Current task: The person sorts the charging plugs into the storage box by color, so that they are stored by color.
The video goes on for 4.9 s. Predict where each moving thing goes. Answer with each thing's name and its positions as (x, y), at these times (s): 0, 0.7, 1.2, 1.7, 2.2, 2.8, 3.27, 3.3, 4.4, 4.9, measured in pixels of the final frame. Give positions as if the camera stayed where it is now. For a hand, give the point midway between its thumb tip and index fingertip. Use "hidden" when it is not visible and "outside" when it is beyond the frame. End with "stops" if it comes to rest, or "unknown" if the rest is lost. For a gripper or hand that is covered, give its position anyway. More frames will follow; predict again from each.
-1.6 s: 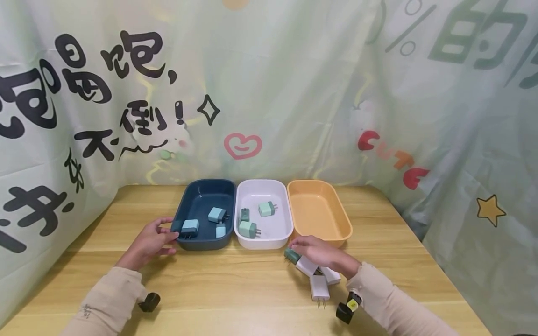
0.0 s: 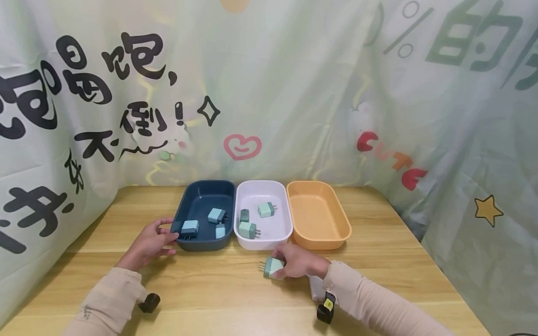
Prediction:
mint green charging plug: (273, 268) (275, 267) (276, 262) (278, 250) (282, 235) (290, 218) (293, 214) (293, 214) (270, 211) (265, 216)
right hand: (277, 272) (276, 265) (277, 259) (279, 247) (284, 232) (293, 214) (296, 211) (296, 211) (274, 208) (273, 207)

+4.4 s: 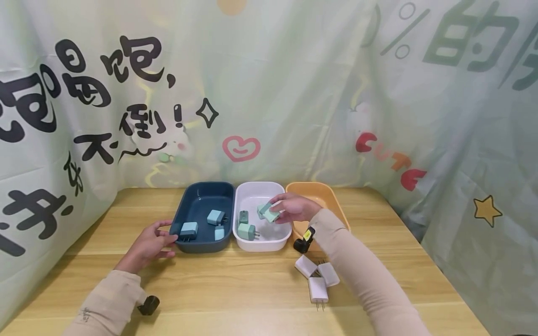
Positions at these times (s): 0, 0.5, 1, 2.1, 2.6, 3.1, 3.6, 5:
mint green charging plug: (269, 213) (264, 217) (262, 228) stops
white charging plug: (329, 273) (329, 273) (329, 273) (329, 273) (329, 273) (328, 274) (328, 275) (334, 252)
right hand: (273, 209) (272, 208) (279, 205) (332, 230) (341, 250) (332, 268) (335, 276) (337, 248)

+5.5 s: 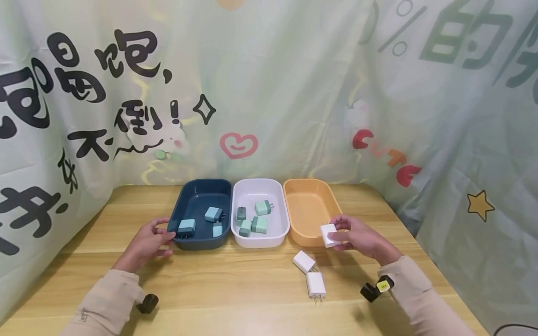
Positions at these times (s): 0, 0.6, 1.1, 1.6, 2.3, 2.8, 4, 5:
white charging plug: (330, 235) (322, 222) (316, 213) (310, 207) (301, 223) stops
right hand: (334, 233) (326, 218) (320, 209) (314, 202) (313, 198) (317, 198) (326, 244) (323, 287)

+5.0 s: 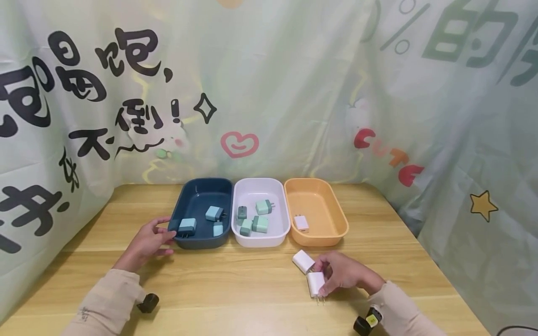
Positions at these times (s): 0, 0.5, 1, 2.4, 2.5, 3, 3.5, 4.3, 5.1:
white charging plug: (316, 284) (317, 279) (321, 265) (317, 228) (317, 225) (317, 217) (314, 210) (310, 201) (309, 201)
right hand: (323, 287) (322, 276) (323, 262) (320, 222) (320, 219) (320, 211) (317, 205) (315, 196) (317, 194)

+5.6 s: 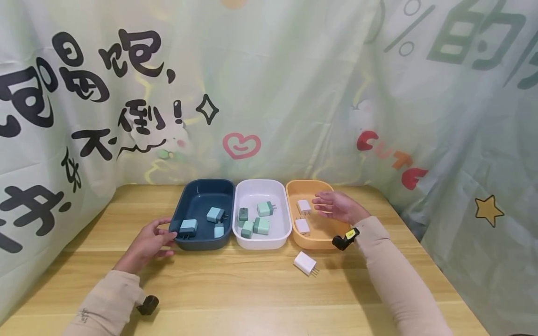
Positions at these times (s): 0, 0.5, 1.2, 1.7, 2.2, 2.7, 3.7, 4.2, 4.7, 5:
white charging plug: (304, 262) (304, 262) (304, 262) (304, 263) (304, 263) (305, 263) (303, 260) (306, 249) (310, 235) (312, 226)
right hand: (321, 196) (329, 207) (320, 250) (310, 263) (307, 267) (307, 267) (305, 262) (308, 247) (311, 232) (313, 223)

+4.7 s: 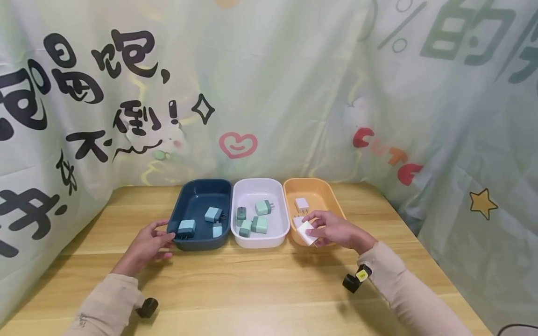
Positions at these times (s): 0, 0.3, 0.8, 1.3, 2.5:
white charging plug: (308, 232) (310, 223) (308, 217) (309, 213) (316, 228)
right hand: (309, 230) (311, 220) (309, 214) (311, 210) (318, 205)

